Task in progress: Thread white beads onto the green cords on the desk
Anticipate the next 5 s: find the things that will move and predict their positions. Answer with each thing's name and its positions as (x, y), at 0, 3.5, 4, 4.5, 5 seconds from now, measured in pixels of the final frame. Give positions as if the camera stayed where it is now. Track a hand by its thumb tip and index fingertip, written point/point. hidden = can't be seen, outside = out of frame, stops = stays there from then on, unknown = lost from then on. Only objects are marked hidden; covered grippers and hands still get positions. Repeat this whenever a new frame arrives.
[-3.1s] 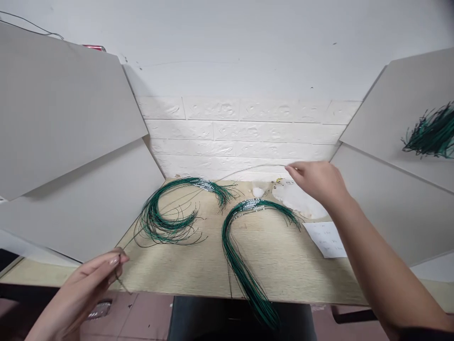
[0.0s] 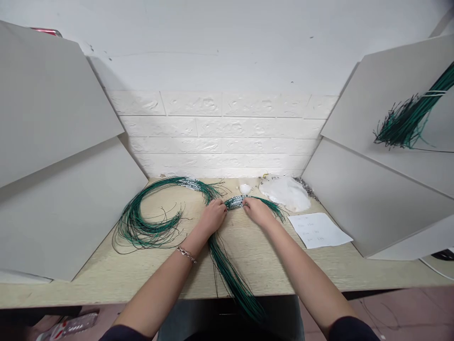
green cord with white beads: hidden hidden (237, 210) (241, 191) (243, 190)
left hand: (226, 211)/(226, 213) (215, 213)/(227, 213) (217, 210)/(228, 210) (225, 201)/(229, 199) (234, 204)/(231, 209)

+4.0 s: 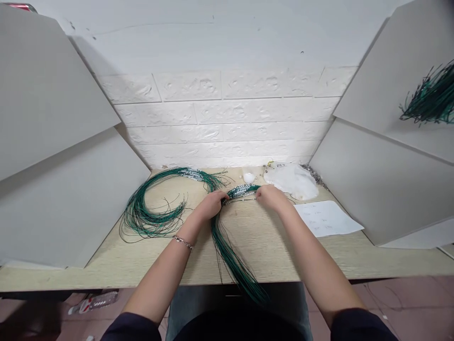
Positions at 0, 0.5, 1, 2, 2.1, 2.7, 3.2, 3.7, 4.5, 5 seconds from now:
green cord with white beads: (241, 200) (245, 181) (246, 179) (246, 179) (246, 179) (242, 184) (239, 187) (236, 190) (321, 173) (380, 169)
left hand: (221, 200)/(231, 200) (228, 190)/(232, 188) (237, 194)/(234, 199) (235, 192)/(231, 198) (235, 192)/(231, 199) (233, 190)/(227, 196) (231, 190)/(227, 195) (232, 190)/(229, 195) (248, 216)/(249, 224) (247, 211)/(249, 217)
right hand: (264, 199)/(260, 202) (269, 175)/(266, 176) (271, 172)/(268, 172) (269, 172)/(266, 172) (268, 173)/(265, 172) (264, 178)/(256, 175) (256, 182)/(250, 182) (246, 187)/(242, 186) outside/(437, 108) unknown

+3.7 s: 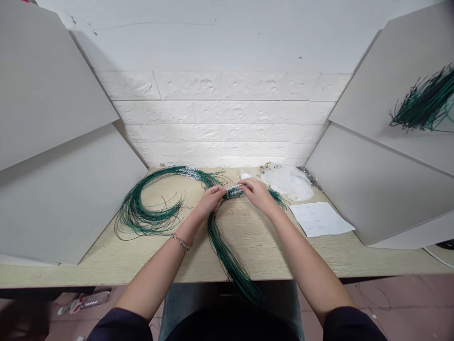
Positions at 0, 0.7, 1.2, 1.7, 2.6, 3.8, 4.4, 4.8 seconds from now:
green cord with white beads: (233, 189) (314, 174) (368, 171) (247, 131) (143, 175) (144, 178) hidden hidden
left hand: (228, 189)/(226, 194) (243, 215)/(244, 222) (243, 209)/(244, 216) (115, 180)/(120, 181) (132, 223)/(135, 220) (141, 223)/(159, 223) (220, 204)/(218, 211) (233, 195)/(233, 196)
right hand: (243, 186)/(238, 185) (437, 125)/(418, 114) unknown

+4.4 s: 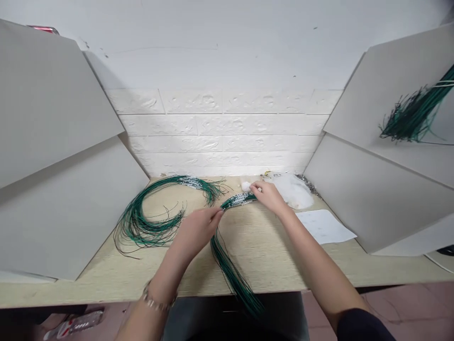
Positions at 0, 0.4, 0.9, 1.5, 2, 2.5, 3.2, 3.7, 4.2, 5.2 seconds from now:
green cord with white beads: hidden hidden hidden hidden hidden hidden hidden hidden (241, 200) (270, 221)
left hand: (224, 214)/(222, 220) (235, 204)/(235, 205) (234, 203)/(235, 202) (238, 205)/(239, 206) (232, 192)/(232, 196) (230, 186)/(226, 191) (238, 196)/(238, 203) (241, 197)/(242, 201) (243, 198)/(241, 201) (263, 256)/(268, 266)
right hand: (252, 187)/(250, 191) (252, 201)/(250, 204) (255, 201)/(252, 202) (250, 197)/(249, 200) (255, 199)/(256, 202) (255, 190)/(254, 186) (248, 197)/(242, 197) (249, 199)/(241, 196) (247, 200)/(239, 199) (294, 170)/(300, 180)

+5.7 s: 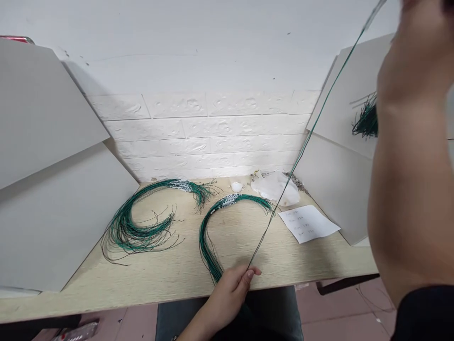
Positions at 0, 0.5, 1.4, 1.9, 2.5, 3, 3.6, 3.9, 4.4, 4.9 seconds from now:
green cord with white beads: (302, 152) (236, 116) (133, 194) hidden hidden hidden hidden hidden hidden hidden
left hand: (253, 269)/(261, 276) (172, 270)/(185, 282) (103, 248)/(99, 247) (135, 235)/(105, 229) (221, 210)/(222, 205) (219, 201)/(222, 204) (220, 203)/(224, 203) (221, 204)/(225, 202) (222, 205)/(227, 204) (222, 206)/(226, 206)

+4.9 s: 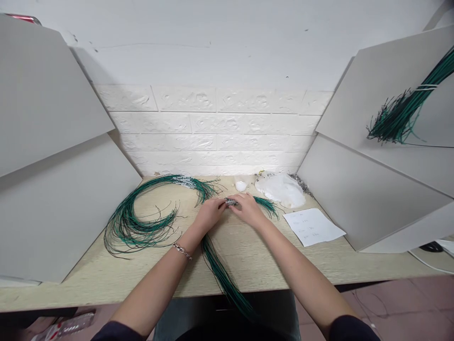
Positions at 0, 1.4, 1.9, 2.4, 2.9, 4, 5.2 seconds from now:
left hand: (226, 205)/(230, 204) (231, 206)/(230, 195) (216, 191)/(218, 195) (202, 181)/(208, 181) (210, 184)/(217, 188) (218, 189)/(224, 194) (223, 194)/(226, 201)
right hand: (232, 206)/(228, 201) (236, 202)/(231, 202) (246, 195)/(241, 195) (239, 202)/(237, 203) (239, 197)/(237, 198) (237, 198)/(235, 198) (239, 195)/(241, 186)

